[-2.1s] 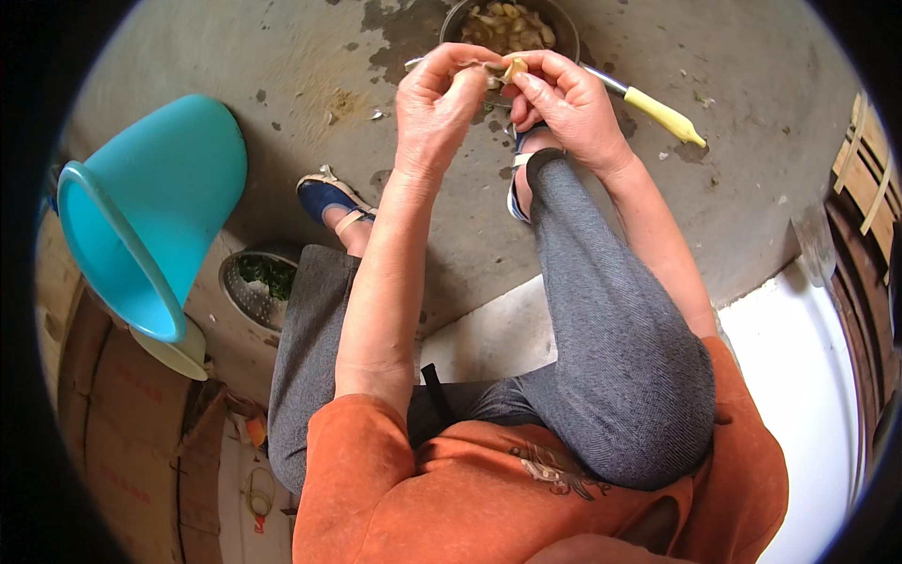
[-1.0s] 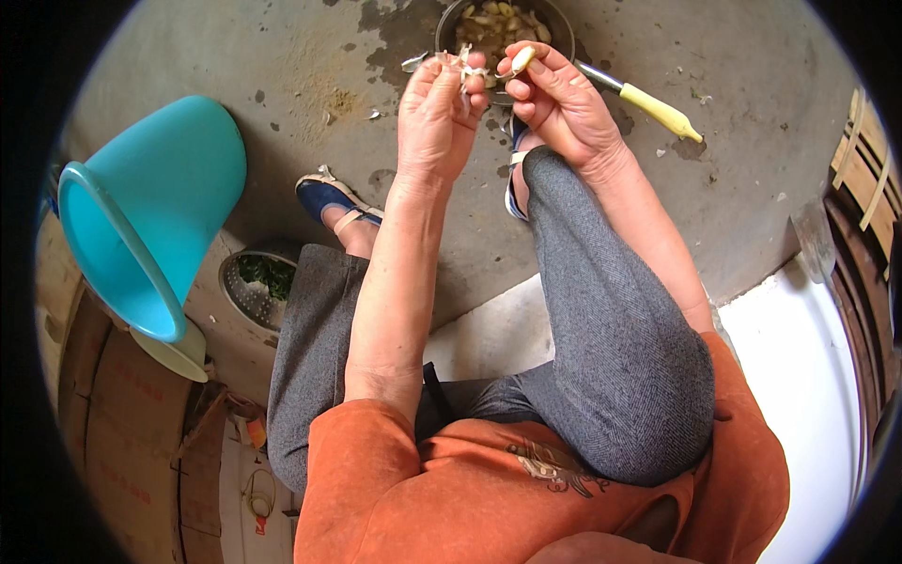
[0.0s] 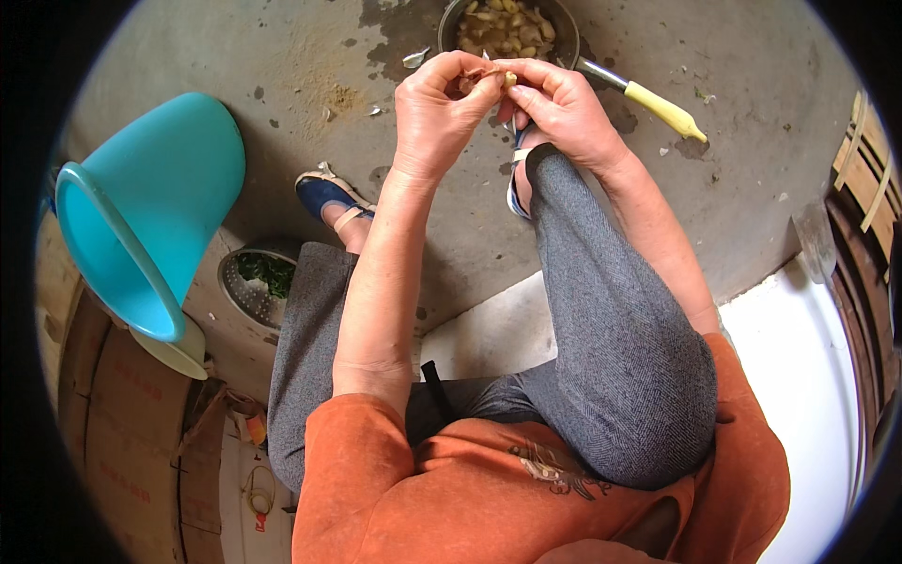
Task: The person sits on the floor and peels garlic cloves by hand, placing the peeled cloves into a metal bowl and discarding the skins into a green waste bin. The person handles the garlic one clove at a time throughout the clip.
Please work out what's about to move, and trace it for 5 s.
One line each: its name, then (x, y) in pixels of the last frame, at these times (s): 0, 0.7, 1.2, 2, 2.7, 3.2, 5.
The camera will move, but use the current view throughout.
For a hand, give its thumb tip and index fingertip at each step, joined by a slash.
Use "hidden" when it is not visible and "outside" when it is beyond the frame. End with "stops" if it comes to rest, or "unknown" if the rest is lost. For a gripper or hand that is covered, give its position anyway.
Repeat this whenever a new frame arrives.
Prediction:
garlic clove: (509, 79) (524, 59) (519, 66) (512, 77) (521, 71) (516, 85) (525, 64)
bunch of papery garlic skins: (469, 78) (474, 72) (475, 75) (466, 89) (434, 75) (468, 97) (478, 81)
left hand: (497, 76)/(492, 71) (509, 69)/(500, 65) (493, 70)/(491, 71) (507, 81)/(501, 75) (452, 65)/(451, 62) (503, 90)/(498, 78) (523, 69)/(515, 65)
right hand: (510, 89)/(487, 74) (534, 64)/(523, 49) (529, 66)/(518, 55) (522, 86)/(508, 62) (526, 84)/(511, 62) (522, 95)/(510, 75) (536, 80)/(538, 60)

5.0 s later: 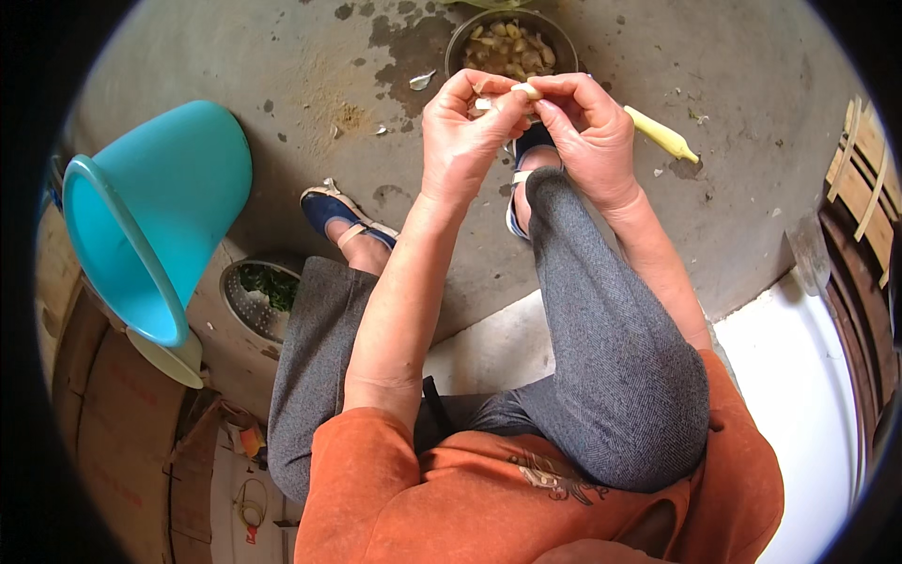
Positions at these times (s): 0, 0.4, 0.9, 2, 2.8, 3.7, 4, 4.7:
garlic clove: (527, 90) (526, 92) (528, 100) (533, 88) (527, 91) (526, 99) (525, 101) (526, 116)
left hand: (525, 96)/(517, 91) (526, 98)/(520, 93) (513, 98)/(519, 97) (500, 92)/(501, 97) (522, 95)/(515, 98) (512, 97)/(514, 95) stops
right hand: (536, 106)/(539, 87) (544, 109)/(544, 94) (537, 112)/(538, 101) (545, 100)/(539, 89) (535, 104)/(539, 92) (534, 108)/(533, 90) (537, 109)/(528, 97) (542, 115)/(528, 118)

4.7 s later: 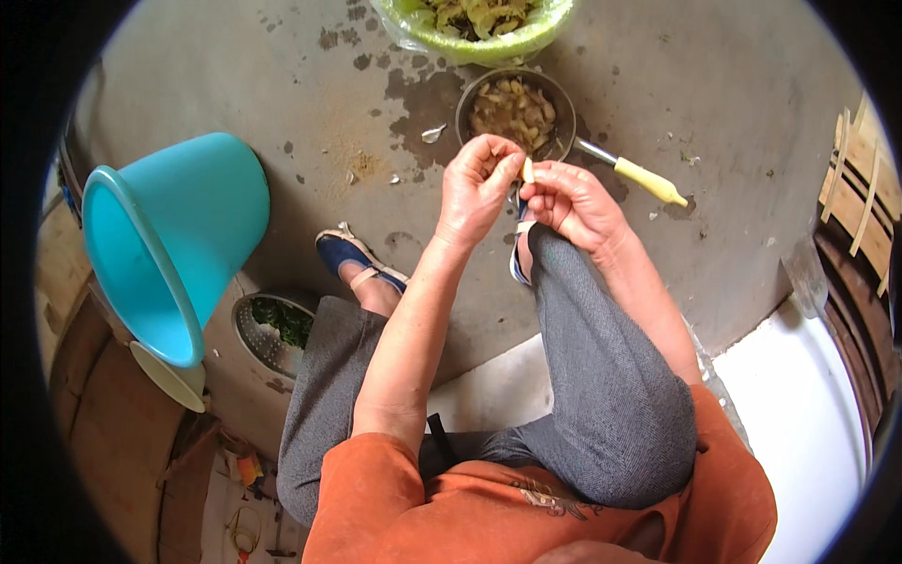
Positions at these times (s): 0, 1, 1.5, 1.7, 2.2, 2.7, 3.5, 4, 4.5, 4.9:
garlic clove: hidden hidden (520, 138) (524, 134) (526, 157) (519, 157) (524, 146) (515, 154) stops
bunch of papery garlic skins: (492, 164) (461, 161) (479, 155) (484, 155) (488, 163) (485, 160) stops
left hand: (517, 154)/(516, 154) (450, 149)/(459, 143) (511, 153)/(506, 138) (518, 153)/(514, 141) (515, 161)/(512, 150) (511, 157)/(508, 156) (508, 154)/(504, 144) (506, 155)/(499, 154) (508, 152)/(506, 138) (513, 159)/(511, 156)
right hand: (542, 169)/(530, 172) (489, 125)/(491, 116) (536, 131)/(522, 129) (537, 130)/(525, 130) (527, 141)/(520, 147) (524, 139)/(517, 146) (524, 156)/(512, 141) (517, 165)/(507, 153) (527, 157)/(509, 150) (521, 166)/(505, 159)

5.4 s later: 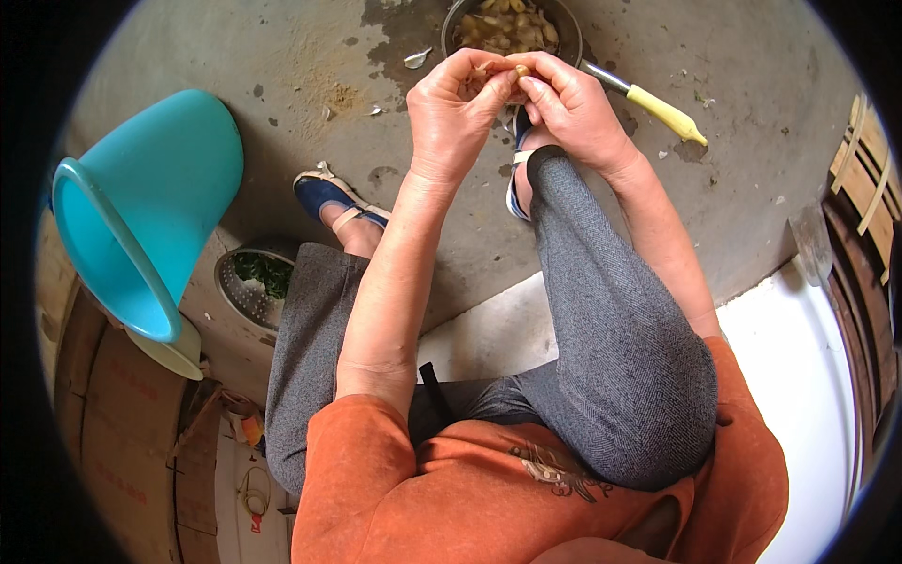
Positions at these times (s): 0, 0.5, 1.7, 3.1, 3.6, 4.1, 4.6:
garlic clove: (521, 72) (517, 80) (524, 59) outside hidden hidden hidden
bunch of papery garlic skins: (476, 80) (476, 84) (475, 83) (459, 90) (456, 75) (467, 73) (466, 83)
left hand: (513, 73)/(511, 66) (506, 79)/(501, 75) (508, 67)/(504, 65) (447, 74)/(460, 78) (444, 58)/(443, 68) (495, 65)/(500, 57) (501, 70)/(502, 70)
right hand: (523, 83)/(509, 71) (519, 88)/(509, 71) (532, 64)/(522, 46) outside (493, 28)/(495, 16) (537, 46)/(519, 54) (531, 57)/(512, 57)

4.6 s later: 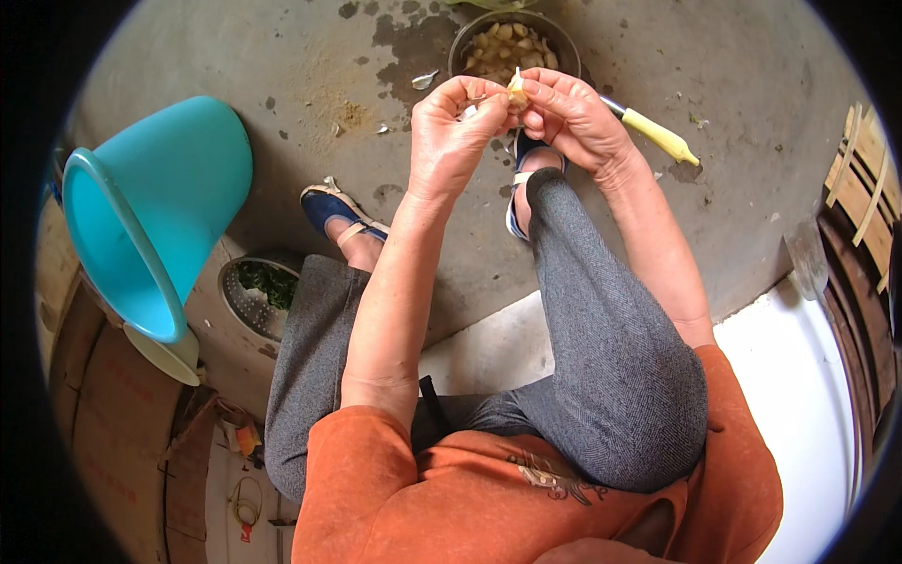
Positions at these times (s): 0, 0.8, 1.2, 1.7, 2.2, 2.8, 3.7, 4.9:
bunch of papery garlic skins: (471, 107) (465, 98) (466, 101) (475, 103) (471, 97) (485, 109) (486, 89) (444, 106)
left hand: (504, 95)/(504, 96) (508, 89)/(504, 84) (500, 91)/(501, 92) (495, 92)/(503, 94) (511, 93)/(508, 83) (513, 99)/(501, 95) (522, 95)/(505, 88) (439, 83)/(445, 90)
right hand: (531, 83)/(514, 83) (520, 97)/(511, 90) (518, 103)/(514, 95) (523, 90)/(512, 80) (517, 105)/(509, 92) (528, 99)/(512, 91) (536, 88)/(526, 78) (546, 88)/(543, 74)

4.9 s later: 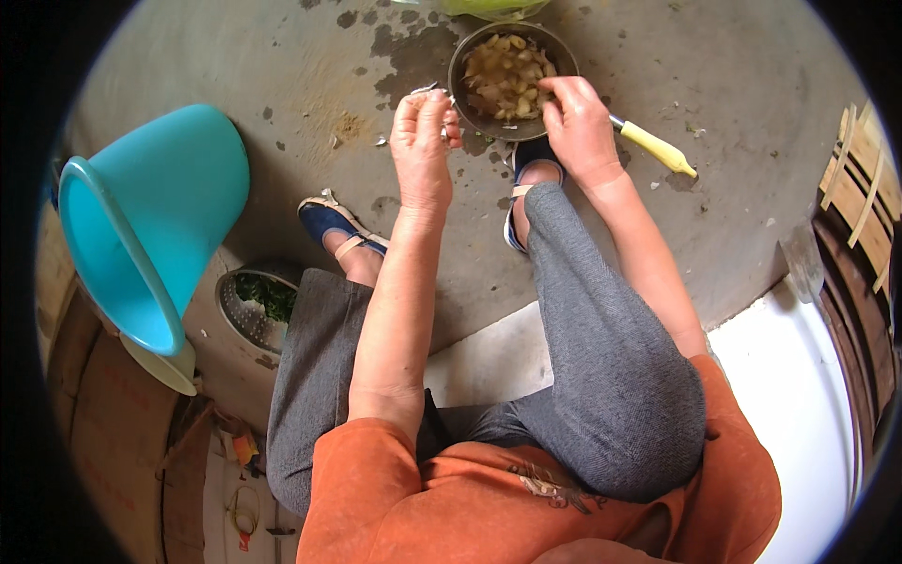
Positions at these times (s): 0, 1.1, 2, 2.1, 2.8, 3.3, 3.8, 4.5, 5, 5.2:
garlic clove: hidden (528, 78) (535, 88) (533, 87) (522, 92) (516, 106) (513, 107) (527, 98) (518, 100) (515, 101)
bunch of papery garlic skins: (445, 118) (478, 98) (486, 116) (485, 117) (484, 94) (461, 104) (479, 105) (477, 109) stops
left hand: (441, 95)/(446, 102) (477, 90)/(481, 80) (517, 118)/(516, 109) (516, 118)/(515, 111) (502, 93)/(506, 95) (499, 109)/(494, 97) (506, 98)/(503, 99) (510, 99)/(508, 97) (504, 101)/(508, 102) (510, 106)/(512, 104)
right hand: (547, 100)/(544, 86) (526, 75)/(515, 72) (530, 90)/(519, 95) (525, 91)/(517, 98) (520, 109)/(524, 78) (524, 107)/(511, 96) (516, 113)/(505, 102) (533, 104)/(533, 89) (537, 104)/(527, 87) (531, 106)/(520, 91)

